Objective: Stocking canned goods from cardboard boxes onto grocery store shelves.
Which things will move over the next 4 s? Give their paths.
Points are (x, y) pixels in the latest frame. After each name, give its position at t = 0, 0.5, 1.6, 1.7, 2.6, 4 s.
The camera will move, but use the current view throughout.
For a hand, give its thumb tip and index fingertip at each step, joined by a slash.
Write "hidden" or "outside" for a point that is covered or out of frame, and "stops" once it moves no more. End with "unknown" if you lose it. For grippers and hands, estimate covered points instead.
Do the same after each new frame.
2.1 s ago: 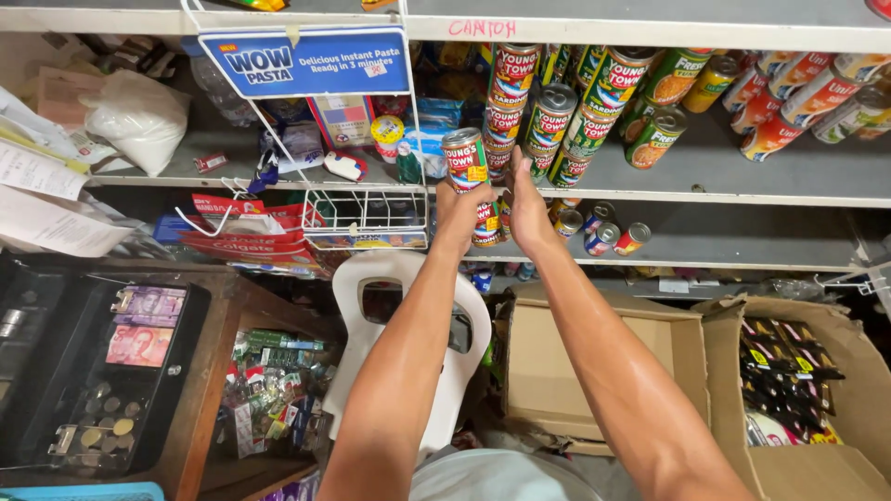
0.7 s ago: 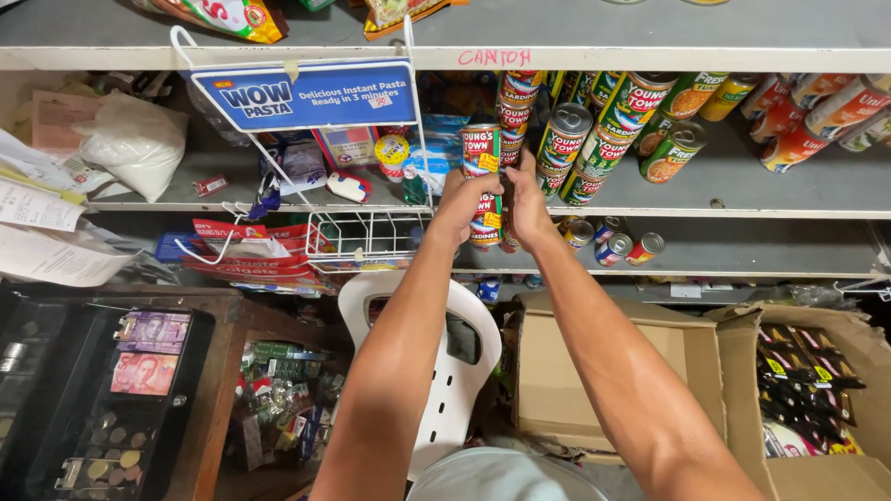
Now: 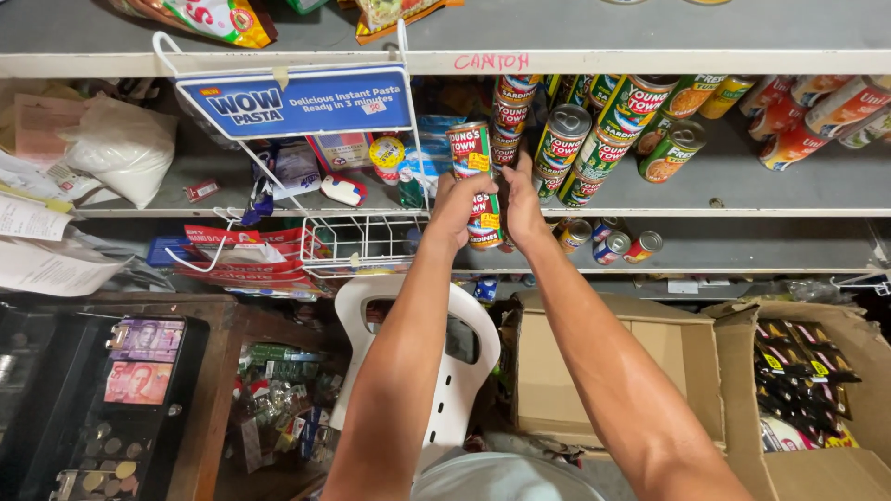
short stack of red Young's Town sardine cans: (476, 185) (478, 167) (501, 212) (505, 209) (499, 169) (511, 155)
tall stack of red Young's Town sardine cans: (511, 121) (509, 109) (511, 97) stops
left hand: (492, 186)/(495, 174) (495, 169)/(498, 158) (445, 187)/(483, 161) (453, 190)/(490, 162) (500, 179)/(490, 146) (517, 171)/(495, 157)
right hand: (508, 169)/(508, 139) (505, 154)/(505, 124) (498, 219)/(507, 180) (499, 235)/(510, 182) (504, 194)/(517, 150) (526, 199)/(560, 191)

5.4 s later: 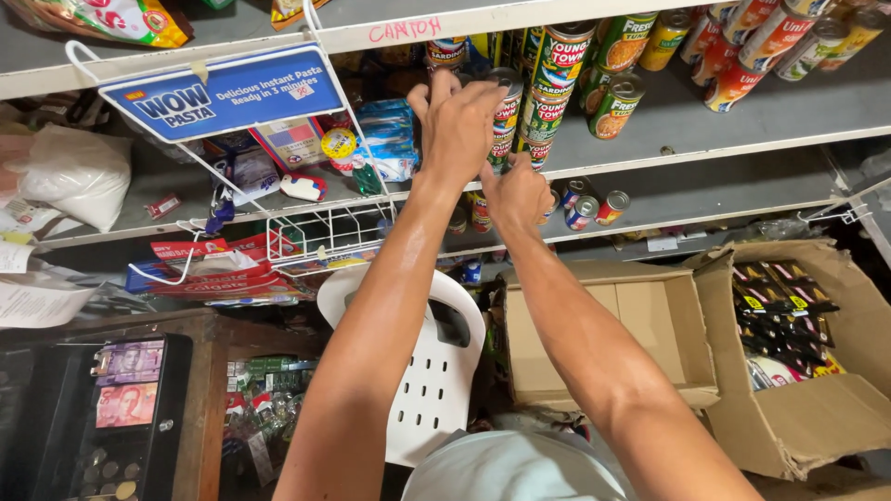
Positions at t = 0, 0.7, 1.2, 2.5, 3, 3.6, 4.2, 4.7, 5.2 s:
short stack of green Young's Town sardine cans: (503, 122) (500, 121) (500, 114) (492, 102) (492, 102) hidden hidden hidden hidden
left hand: (492, 102)/(505, 90) (480, 97)/(498, 85) (483, 89)/(487, 88) (734, 243)/(753, 157) outside outside outside unknown
right hand: (481, 166)/(511, 159) (496, 183)/(495, 162) (487, 176)/(493, 152) (730, 147)/(637, 115) outside outside outside unknown

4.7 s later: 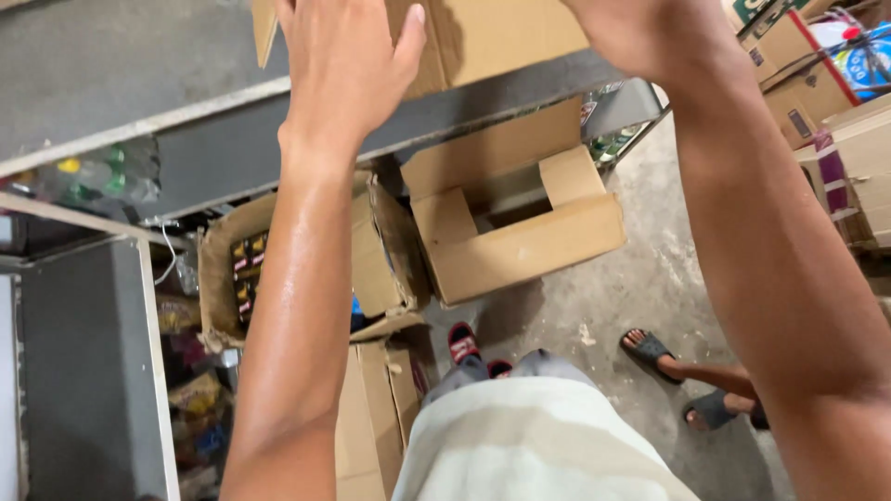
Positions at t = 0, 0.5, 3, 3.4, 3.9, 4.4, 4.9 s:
yellow Wow Ulam lechon paksiw can: hidden hidden hidden hidden outside (65, 113) outside

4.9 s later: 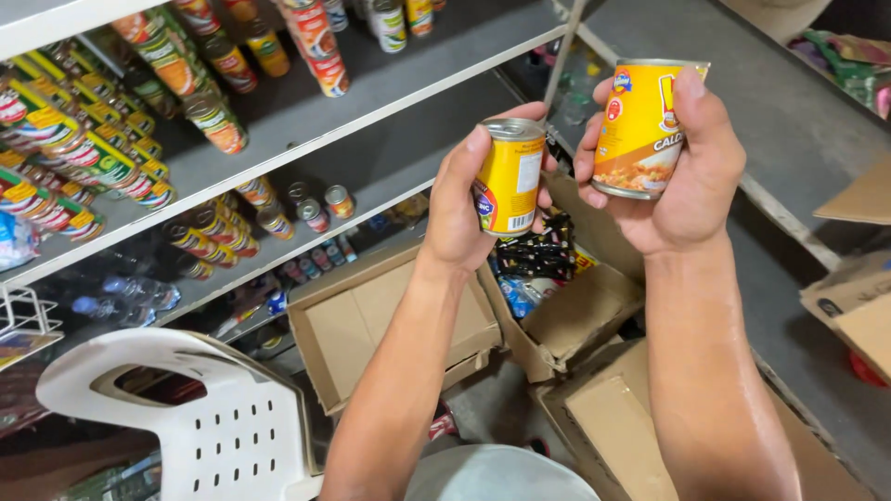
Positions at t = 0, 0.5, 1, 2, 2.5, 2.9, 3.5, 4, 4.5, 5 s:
yellow Wow Ulam caldereta can: (647, 128) (495, 79) (512, 1) (431, 15) (414, 52) outside (504, 48) (483, 53) (479, 48) (468, 40)
yellow Wow Ulam lechon paksiw can: (508, 177) (393, 168) (472, 101) (438, 92) (417, 126) (451, 92) outside outside outside (472, 4)
left hand: (475, 127)/(537, 106) (394, 174)/(425, 139) (488, 118)/(475, 79) (466, 107)/(433, 69) (444, 139)/(417, 97) (476, 129)/(447, 74) outside outside (463, 12)/outside (469, 45)/(451, 8)
right hand: (708, 74)/(616, 109) (538, 29)/(489, 70) outside (434, 33)/(432, 13) (418, 73)/(419, 47) outside/(470, 16) (513, 64)/(487, 26) (482, 65)/(465, 21) (482, 60)/(466, 35) (469, 68)/(465, 21)

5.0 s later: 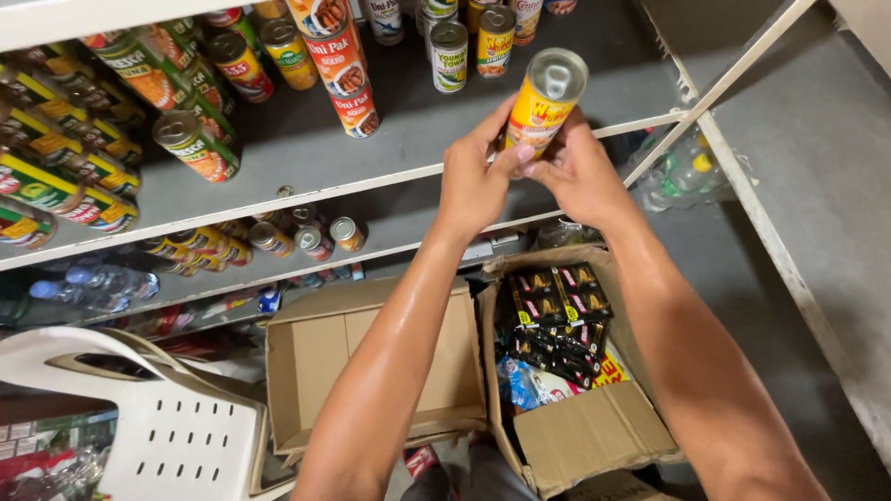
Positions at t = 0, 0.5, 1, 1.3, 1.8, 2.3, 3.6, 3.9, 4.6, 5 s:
yellow Wow Ulam caldereta can: (526, 145) (507, 104) (501, 88) (507, 51) (515, 6) outside stops
yellow Wow Ulam lechon paksiw can: (544, 102) (513, 50) (509, 34) (513, 5) outside outside outside outside outside hidden
left hand: (527, 147)/(515, 90) (507, 85)/(502, 49) (508, 83)/(495, 51) (511, 47)/(498, 12) outside outside outside outside (644, 211)/(652, 104) (690, 302)/(675, 187)
right hand: (521, 169)/(534, 104) (508, 107)/(515, 65) (506, 93)/(513, 53) (513, 57)/(521, 14) (508, 10)/outside outside (500, 35)/outside (509, 45)/outside (688, 114)/(572, 95) (790, 394)/(690, 273)

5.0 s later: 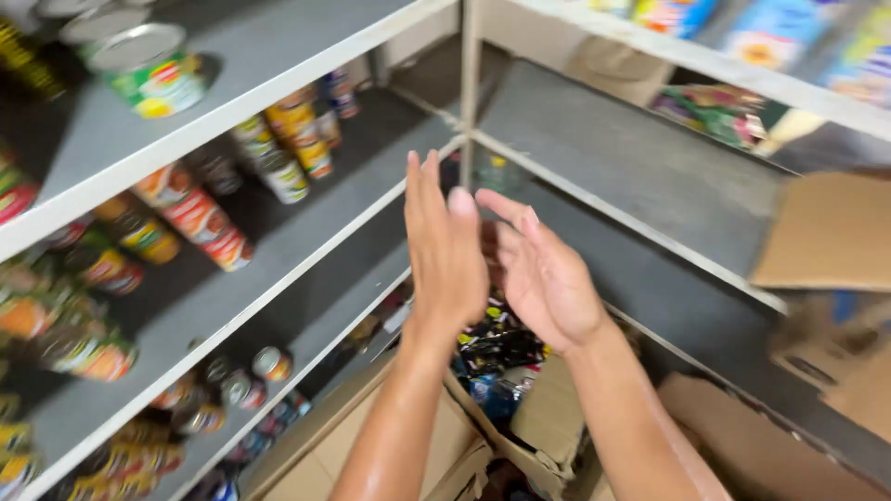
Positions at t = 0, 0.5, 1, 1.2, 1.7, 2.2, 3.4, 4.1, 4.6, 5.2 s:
yellow Wow Ulam afritada can: hidden outside outside outside outside outside outside outside outside (822, 256)
yellow Wow Ulam mechado can: hidden outside outside outside outside outside outside outside outside (680, 325)
left hand: (480, 204)/(446, 162) (790, 351)/(810, 285) outside outside outside outside outside outside outside (714, 328)/(717, 276)
right hand: (539, 213)/(481, 198) outside outside outside outside outside outside outside outside outside/(807, 235)

